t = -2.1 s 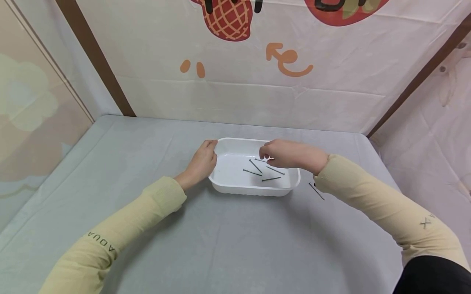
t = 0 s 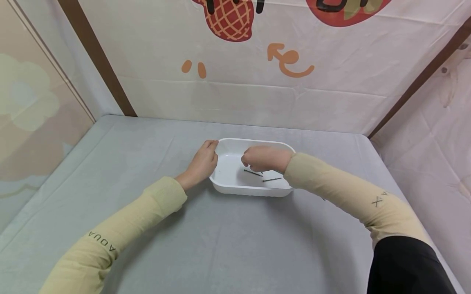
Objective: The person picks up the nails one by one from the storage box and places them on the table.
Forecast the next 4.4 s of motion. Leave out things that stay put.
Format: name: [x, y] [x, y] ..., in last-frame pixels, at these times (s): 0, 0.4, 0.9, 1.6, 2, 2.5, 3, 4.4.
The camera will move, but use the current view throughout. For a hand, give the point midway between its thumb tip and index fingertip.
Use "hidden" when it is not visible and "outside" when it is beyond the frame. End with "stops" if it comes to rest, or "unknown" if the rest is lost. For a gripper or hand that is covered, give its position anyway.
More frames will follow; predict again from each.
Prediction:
dark metal nail: [254, 172] [254, 172] [254, 172] [254, 172] [253, 173] [251, 171] [249, 169] [250, 161]

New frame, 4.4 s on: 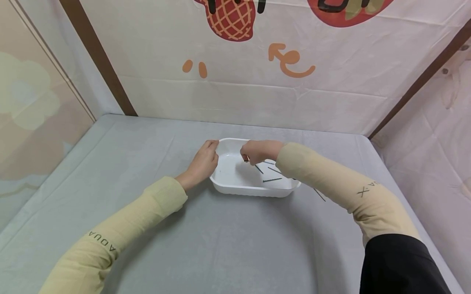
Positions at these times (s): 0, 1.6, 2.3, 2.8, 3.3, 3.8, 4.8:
dark metal nail: [251, 161] [267, 153] [272, 150] [277, 149] [283, 147] [291, 146] [307, 147]
right hand: [240, 162] [255, 154] [261, 151] [265, 150] [269, 147] [276, 144] [290, 144]

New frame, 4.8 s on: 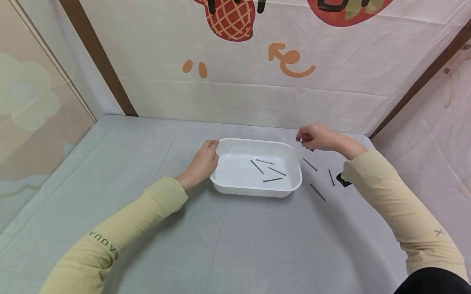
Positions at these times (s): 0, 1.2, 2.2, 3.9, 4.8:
dark metal nail: [308, 147] [319, 149] [323, 156] [321, 161] [321, 161]
right hand: [291, 143] [305, 144] [311, 149] [312, 156] [303, 154]

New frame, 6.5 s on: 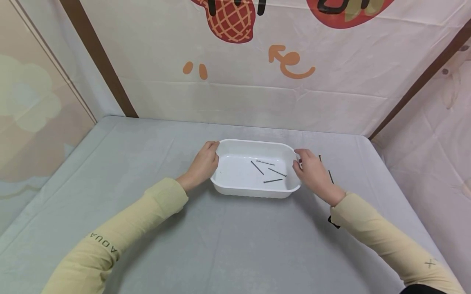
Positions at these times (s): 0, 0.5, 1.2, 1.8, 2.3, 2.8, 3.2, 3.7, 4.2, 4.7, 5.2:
left hand: [208, 147] [208, 147] [208, 147] [208, 145] [213, 141] [219, 142] [224, 145] [229, 146] [236, 148] [244, 149] [251, 150]

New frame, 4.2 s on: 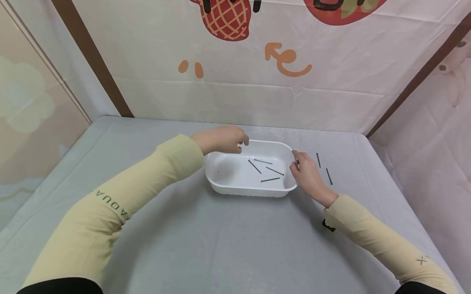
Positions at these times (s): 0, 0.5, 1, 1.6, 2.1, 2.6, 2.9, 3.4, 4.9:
left hand: [233, 147] [242, 148] [248, 149] [254, 152] [253, 158] [252, 162] stops

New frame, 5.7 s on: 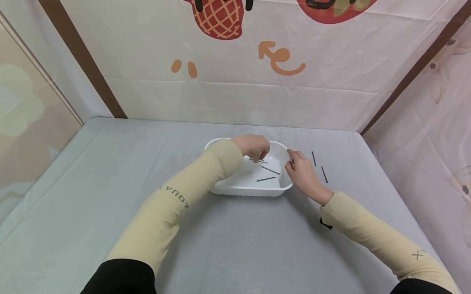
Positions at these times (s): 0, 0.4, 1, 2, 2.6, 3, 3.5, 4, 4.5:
dark metal nail: [258, 161] [259, 156] [260, 148] [259, 136] [255, 131] [248, 128] [240, 129] [233, 132] [225, 132]
left hand: [247, 159] [250, 155] [252, 148] [250, 138] [247, 132] [241, 130] [233, 129] [226, 131] [219, 130]

